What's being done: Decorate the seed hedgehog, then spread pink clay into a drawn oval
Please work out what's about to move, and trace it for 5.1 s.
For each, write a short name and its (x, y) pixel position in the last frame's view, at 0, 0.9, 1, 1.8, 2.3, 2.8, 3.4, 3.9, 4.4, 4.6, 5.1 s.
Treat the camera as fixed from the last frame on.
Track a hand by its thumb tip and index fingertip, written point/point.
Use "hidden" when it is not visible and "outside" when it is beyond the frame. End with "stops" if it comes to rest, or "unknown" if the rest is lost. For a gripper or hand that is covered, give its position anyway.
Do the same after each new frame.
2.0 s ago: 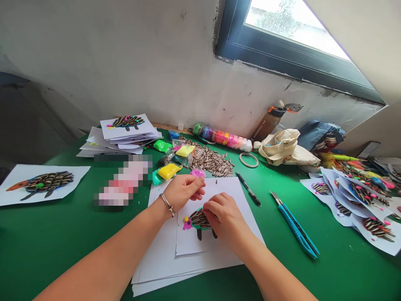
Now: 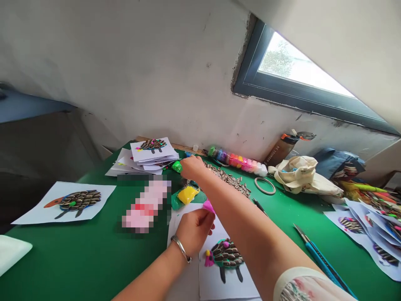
bag of green clay: (177, 166) (228, 218) (234, 218) (233, 221) (236, 230) (233, 227) (225, 220) (225, 223) (224, 222) stops
left hand: (215, 212)/(215, 228) (229, 229)/(219, 200) (231, 229)/(219, 203) (231, 227)/(220, 210) (239, 239)/(228, 214) (231, 229)/(230, 225) (229, 223)/(224, 218) (233, 227)/(227, 227) (232, 227)/(225, 224) (231, 226)/(224, 224) (231, 224)/(223, 218)
right hand: (185, 172)/(184, 170) (230, 210)/(224, 210) (241, 207)/(232, 213) (244, 220)/(243, 228) (242, 233)/(247, 240) (240, 228)/(244, 236) (232, 240)/(225, 217) (231, 238)/(234, 241) (234, 235)/(237, 243) (232, 235)/(241, 241) (238, 222)/(243, 227)

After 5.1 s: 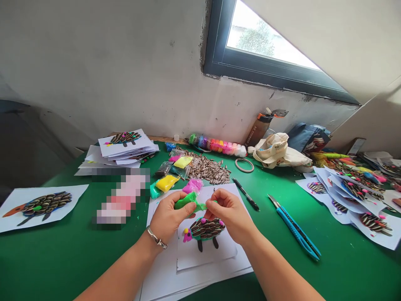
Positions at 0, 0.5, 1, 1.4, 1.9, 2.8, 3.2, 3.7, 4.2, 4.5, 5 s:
bag of green clay: (187, 201) (187, 201) (192, 206) (192, 205) (181, 196) (194, 192) (184, 183) (178, 187) stops
small piece of green clay: hidden (212, 200) (210, 205) (211, 204) (220, 192) (221, 189) hidden hidden hidden hidden hidden
left hand: (200, 204)/(195, 200) (199, 203)/(196, 200) (205, 211)/(197, 209) (203, 211)/(198, 206) (190, 193)/(183, 189) (197, 196)/(199, 184) (188, 184)/(186, 169) (217, 190)/(220, 189) (208, 192)/(204, 199) (209, 193)/(208, 205) (211, 198)/(208, 207)
right hand: (206, 200)/(213, 205) (207, 207)/(211, 202) (203, 210)/(209, 209) (203, 207)/(211, 208) (224, 187)/(226, 190) (225, 186)/(223, 188) (220, 190)/(219, 192) (218, 199)/(208, 182) (207, 206)/(203, 188) (207, 205)/(200, 200) (210, 204)/(206, 206)

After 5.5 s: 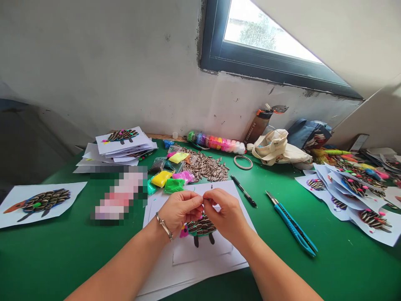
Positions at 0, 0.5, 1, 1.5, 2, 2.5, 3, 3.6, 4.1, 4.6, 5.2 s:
left hand: (207, 197)/(203, 204) (206, 195)/(203, 200) (206, 196)/(202, 202) (205, 194)/(201, 199) (203, 191)/(200, 199) (202, 191)/(199, 200) (202, 191)/(198, 203) (201, 190)/(195, 203) (199, 188)/(196, 199) stops
right hand: (207, 202)/(202, 205) (205, 200)/(201, 200) (207, 199)/(201, 206) (210, 195)/(205, 200) (215, 190)/(211, 197) (213, 193)/(210, 201) (210, 195)/(211, 203) (210, 196)/(213, 204) (209, 198)/(209, 205) (210, 211)/(206, 213) (216, 211)/(204, 209)

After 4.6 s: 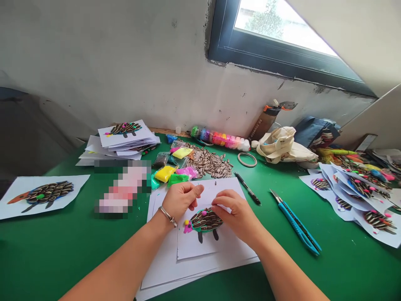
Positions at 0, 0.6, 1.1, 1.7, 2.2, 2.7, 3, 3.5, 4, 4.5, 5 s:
left hand: (205, 185)/(200, 198) (204, 183)/(199, 198) (205, 183)/(200, 198) (206, 187)/(203, 195) (213, 189)/(209, 208) (207, 184)/(217, 200) (206, 183)/(220, 204) (205, 182)/(217, 197) (197, 173)/(203, 184) (204, 179)/(204, 190) (205, 180)/(205, 190)
right hand: (215, 207)/(210, 209) (221, 207)/(208, 205) (222, 207)/(208, 204) (224, 209)/(209, 211) (213, 206)/(207, 190) (200, 203)/(193, 198) (208, 202)/(200, 193) (213, 203)/(208, 195) (219, 214)/(210, 212) (221, 222)/(211, 221) (220, 224)/(210, 224)

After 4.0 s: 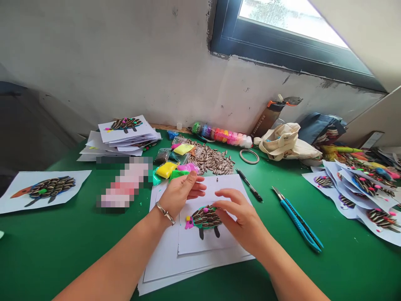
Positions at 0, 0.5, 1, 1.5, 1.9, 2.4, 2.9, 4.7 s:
seed hedgehog card with pink nose: (206, 221) (206, 221) (206, 221) (206, 221) (206, 221) (206, 221) (207, 220) (199, 178)
small piece of green clay: hidden hidden hidden (215, 222) (215, 222) (214, 222) (214, 222) (206, 180)
left hand: (198, 169)/(205, 180) (206, 175)/(206, 186) (207, 176)/(206, 186) (208, 178)/(206, 186) (208, 177)/(207, 186) (206, 177)/(206, 186) (202, 175)/(201, 183) (183, 164)/(187, 167)
right hand: (221, 210)/(212, 208) (222, 218)/(212, 217) (222, 220)/(212, 220) (221, 221)/(217, 227) (222, 220)/(217, 224) (230, 205)/(225, 207) (230, 203)/(222, 201) (237, 189)/(231, 190)

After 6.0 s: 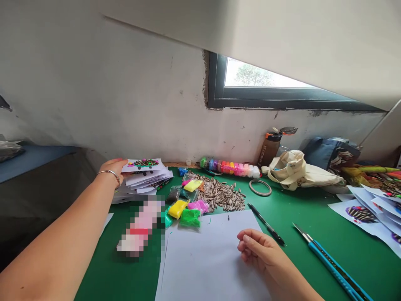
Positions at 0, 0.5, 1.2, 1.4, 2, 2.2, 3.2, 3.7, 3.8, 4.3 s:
left hand: (129, 155)/(129, 155) (160, 187)/(161, 181) (198, 220)/(205, 206) (219, 273)/(226, 247) (221, 290)/(226, 255) (220, 288)/(226, 255) (200, 253)/(200, 237) (193, 241)/(195, 235) (192, 241)/(195, 235) (199, 234)/(201, 224)
right hand: (243, 235)/(240, 239) (243, 235)/(239, 240) (237, 246)/(232, 249) (236, 249)/(229, 249) (222, 218)/(215, 215) (219, 223)/(213, 220) (252, 236)/(249, 222) (246, 237)/(243, 225) (246, 234)/(243, 222) (245, 229)/(242, 219)

